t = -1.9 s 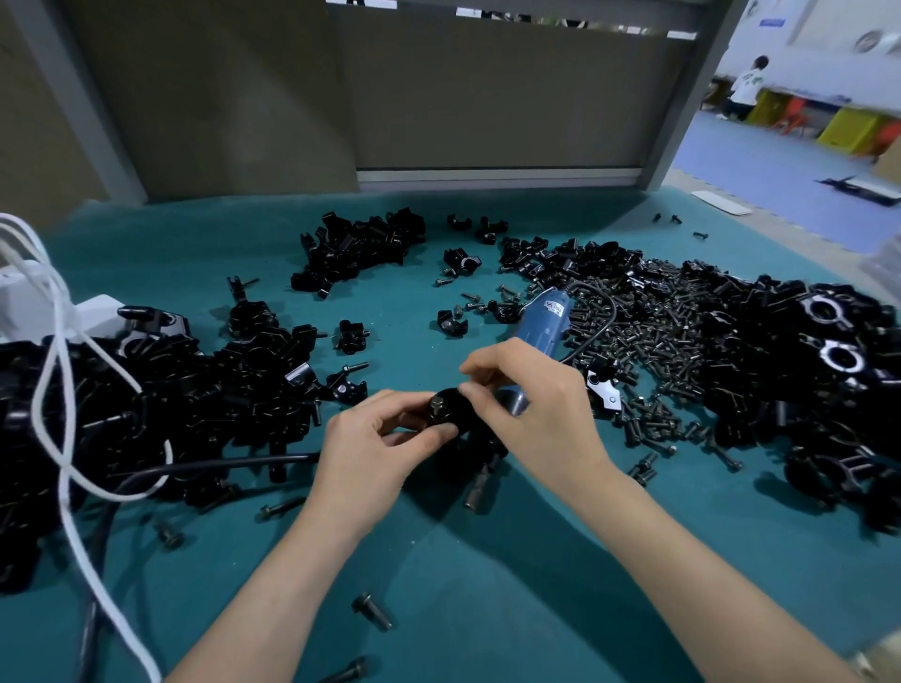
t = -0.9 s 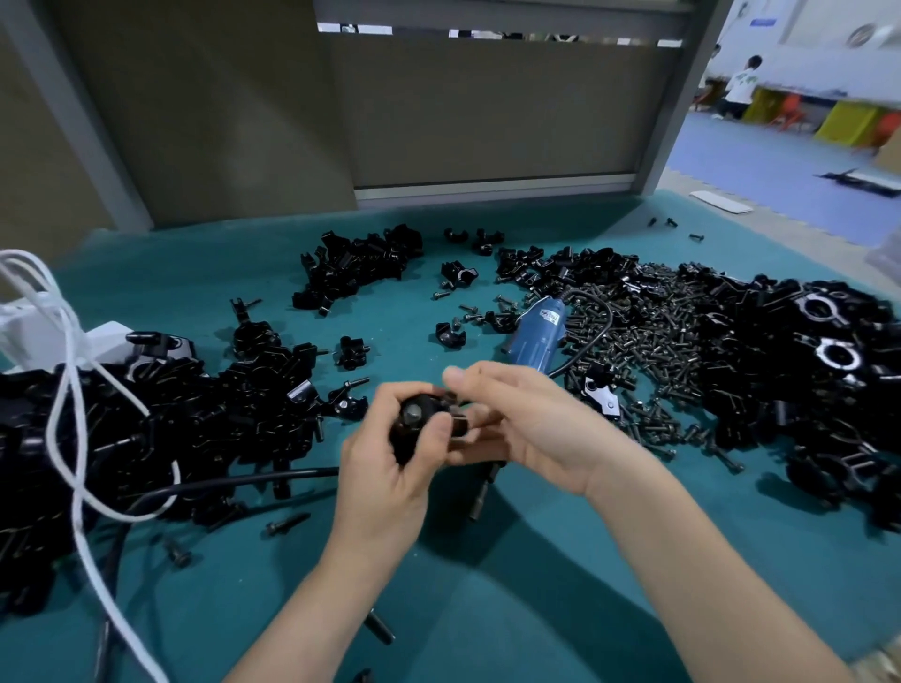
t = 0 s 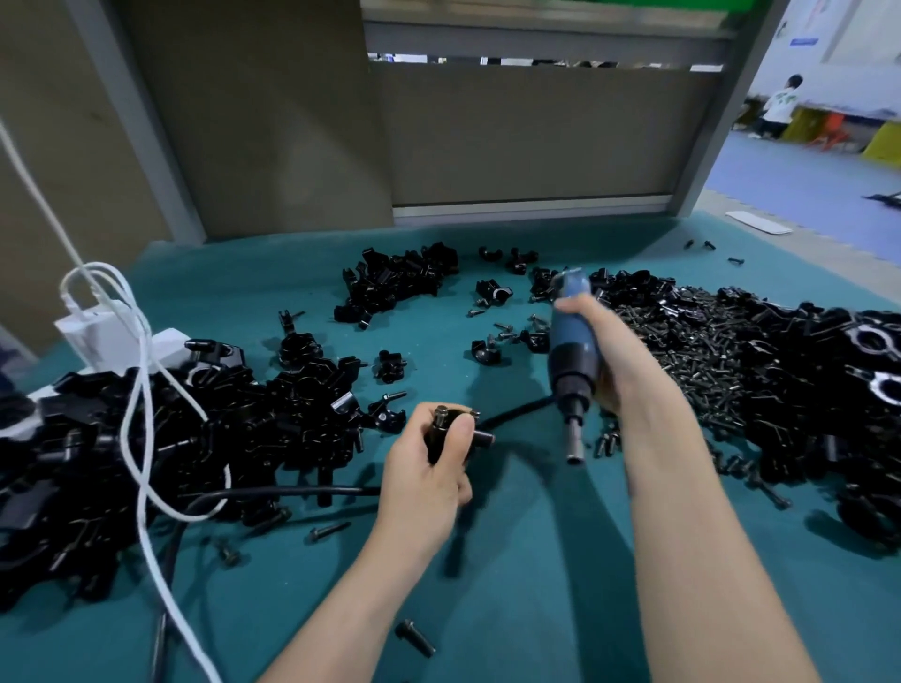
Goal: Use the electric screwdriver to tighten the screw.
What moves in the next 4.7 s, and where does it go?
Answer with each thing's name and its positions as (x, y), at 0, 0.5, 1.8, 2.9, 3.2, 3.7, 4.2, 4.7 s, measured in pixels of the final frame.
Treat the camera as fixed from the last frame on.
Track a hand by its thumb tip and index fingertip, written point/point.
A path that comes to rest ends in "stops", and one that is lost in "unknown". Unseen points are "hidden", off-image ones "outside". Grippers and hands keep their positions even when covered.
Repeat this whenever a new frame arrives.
blue electric screwdriver: (572, 349) (600, 297) (590, 260) (639, 266) (606, 254) stops
black plastic clamp assembly: (449, 434) (443, 434) (441, 445) (449, 479) (446, 470) (448, 478) stops
left hand: (467, 410)/(475, 431) (474, 421)/(458, 434) (467, 434)/(457, 446) (467, 464)/(470, 463) (459, 453)/(462, 459) (463, 457)/(464, 468) stops
right hand: (541, 311)/(548, 330) (614, 235)/(594, 246) (565, 221)/(565, 224) (667, 202)/(634, 183) (597, 204)/(591, 196) (592, 211)/(564, 192) (600, 213)/(564, 182) (589, 214)/(556, 183)

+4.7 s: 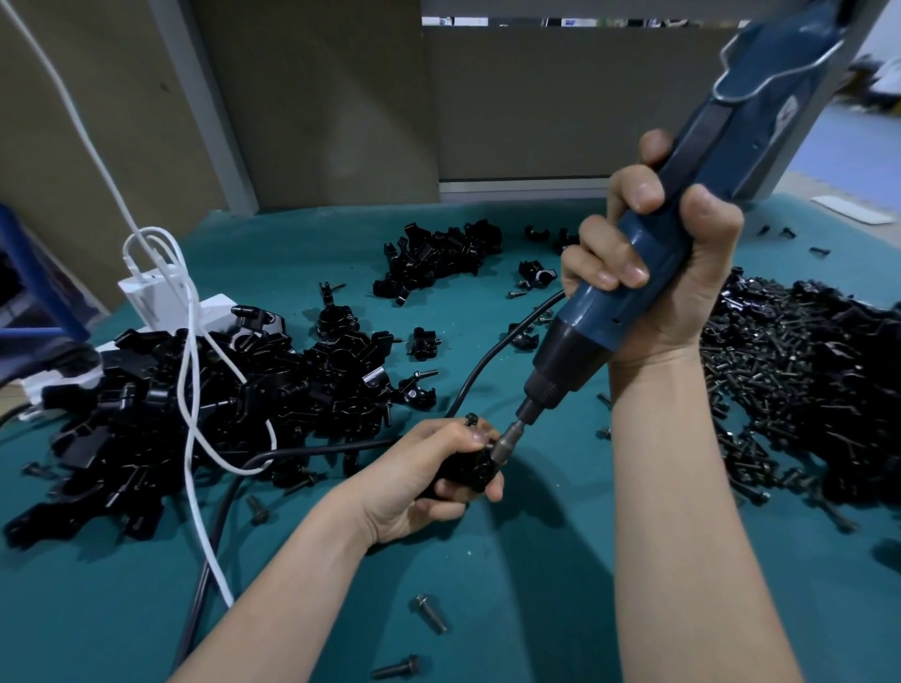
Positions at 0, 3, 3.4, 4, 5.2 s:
blue electric screwdriver: (656, 237) hidden (698, 270) (682, 257) (649, 261)
black plastic clamp assembly: (469, 462) (473, 522) (481, 480) (458, 429) (437, 425)
left hand: (489, 446)/(485, 456) (528, 474)/(517, 566) (503, 457)/(539, 478) (469, 387)/(482, 404) (463, 373)/(464, 401)

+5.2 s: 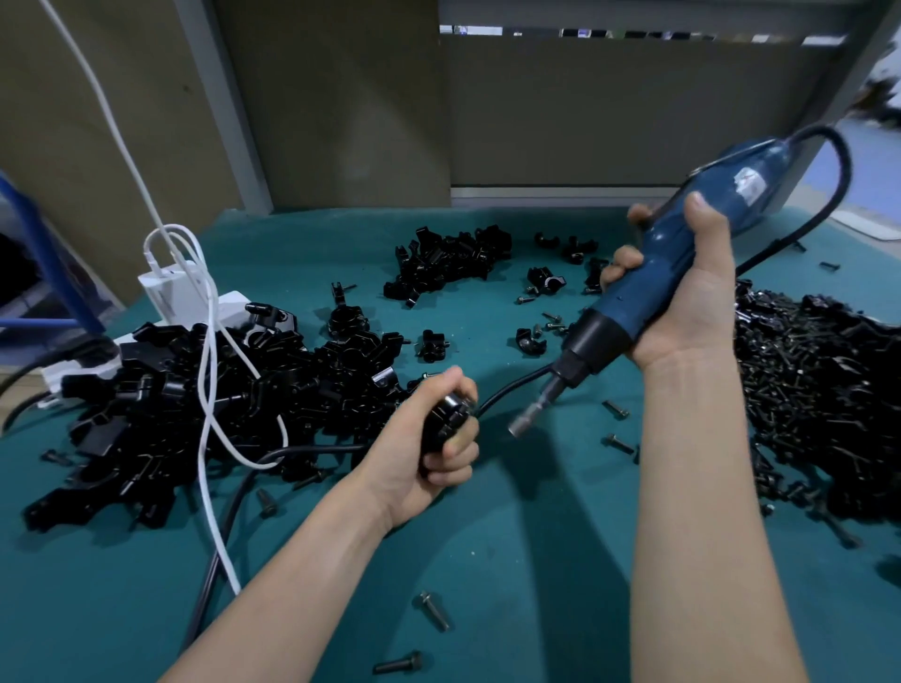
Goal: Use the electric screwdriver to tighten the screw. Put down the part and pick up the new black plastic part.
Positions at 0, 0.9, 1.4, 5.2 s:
blue electric screwdriver: (659, 270) (613, 280) (646, 282) hidden
left hand: (472, 375)/(472, 403) (455, 371)/(476, 418) (464, 387)/(465, 424) outside
right hand: (673, 198)/(641, 210) (621, 197)/(607, 218) (677, 198)/(666, 220) unknown

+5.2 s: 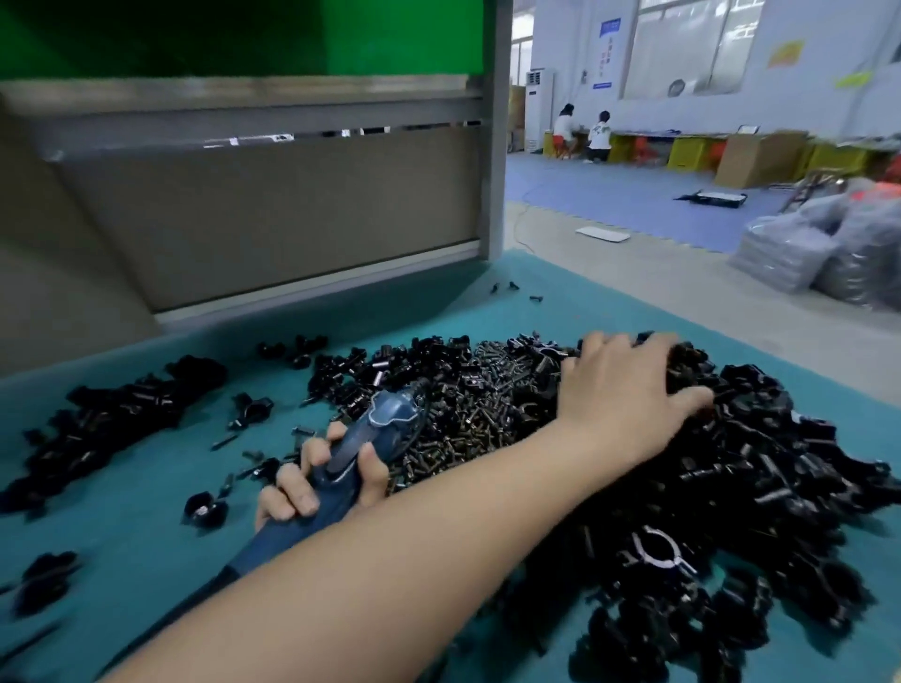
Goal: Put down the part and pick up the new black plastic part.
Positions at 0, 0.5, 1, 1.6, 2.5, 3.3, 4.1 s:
blue electric screwdriver: hidden hidden (211, 540) (211, 561) (170, 558) stops
black plastic clamp body: hidden hidden hidden (178, 393) (156, 682) outside outside
small black plastic clamp half: hidden (408, 349) (217, 300) (219, 372) (226, 619) outside outside
left hand: (702, 377)/(668, 324) (408, 355)/(415, 335) (236, 298)/(238, 307) (199, 404)/(184, 386) outside/(180, 617) outside/(123, 666) outside

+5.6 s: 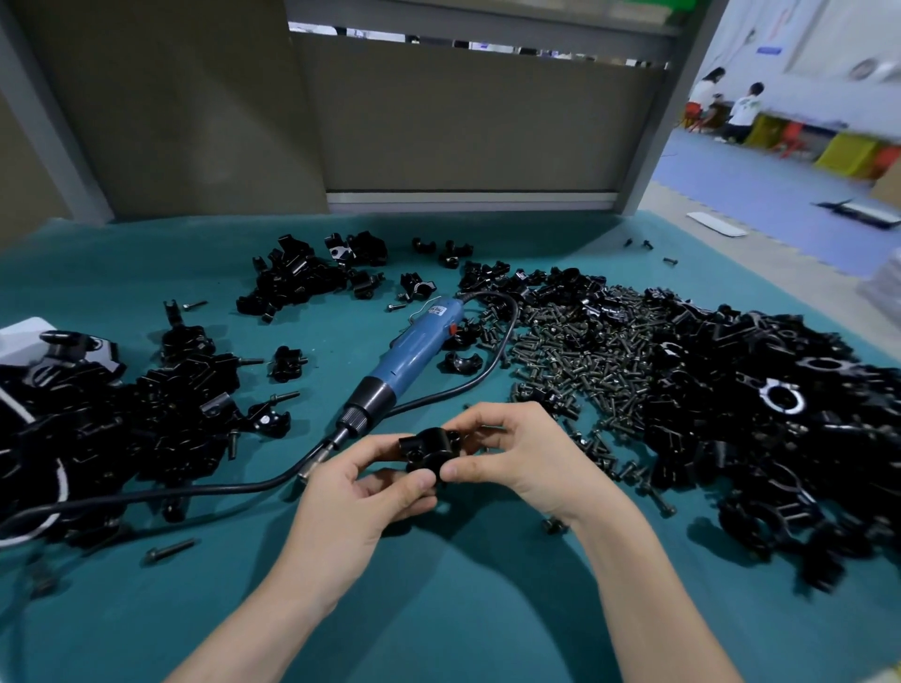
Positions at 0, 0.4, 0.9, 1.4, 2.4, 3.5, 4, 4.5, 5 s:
dark metal screw: hidden hidden hidden hidden (443, 435) (410, 448) (410, 448) (409, 451) (423, 459)
right hand: (438, 475)/(439, 439) (534, 345)/(520, 326) (537, 364)/(525, 360) (530, 358)/(520, 358) (416, 440)/(420, 431) (579, 427)/(564, 420) (551, 428)/(549, 419) (448, 409)/(439, 401) (451, 430)/(446, 433)

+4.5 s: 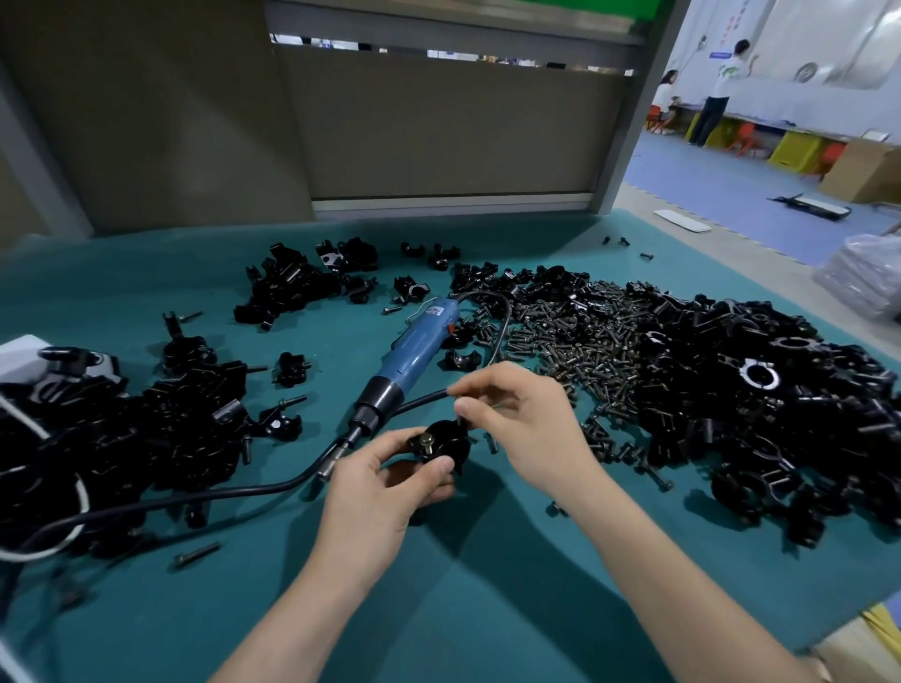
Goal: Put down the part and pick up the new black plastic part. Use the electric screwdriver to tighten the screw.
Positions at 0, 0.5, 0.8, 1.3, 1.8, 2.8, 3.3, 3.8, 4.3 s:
blue electric screwdriver: (401, 365) (401, 365) (401, 365) (401, 365) (401, 365) (514, 290) (499, 253) (500, 255) (501, 260)
black plastic clamp body: (441, 445) (451, 451) (456, 454) (404, 441) (383, 458) (360, 447) (367, 444) (381, 457) (384, 457)
small black plastic clamp half: (456, 442) (467, 448) (472, 451) (421, 432) (397, 450) (373, 442) (377, 441) (391, 457) (395, 457)
dark metal screw: (425, 444) (438, 450) (446, 453) hidden hidden hidden hidden hidden hidden
dark metal screw: (462, 420) (454, 420) (449, 420) (440, 420) (411, 428) (389, 425) (397, 426) hidden hidden
left hand: (450, 462)/(446, 432) (456, 469)/(458, 431) (460, 472)/(464, 437) (440, 440)/(424, 405) (433, 433)/(410, 414) (406, 430)/(390, 435) (409, 429)/(389, 448) (425, 449)/(400, 463) (430, 454)/(417, 466)
right hand: (459, 401)/(450, 394) (462, 421)/(459, 424) (461, 419)/(459, 451) (425, 404)/(424, 429) (393, 419)/(382, 437) (509, 245)/(507, 238) (484, 189)/(484, 191) (488, 196)/(483, 194) (494, 205)/(484, 202)

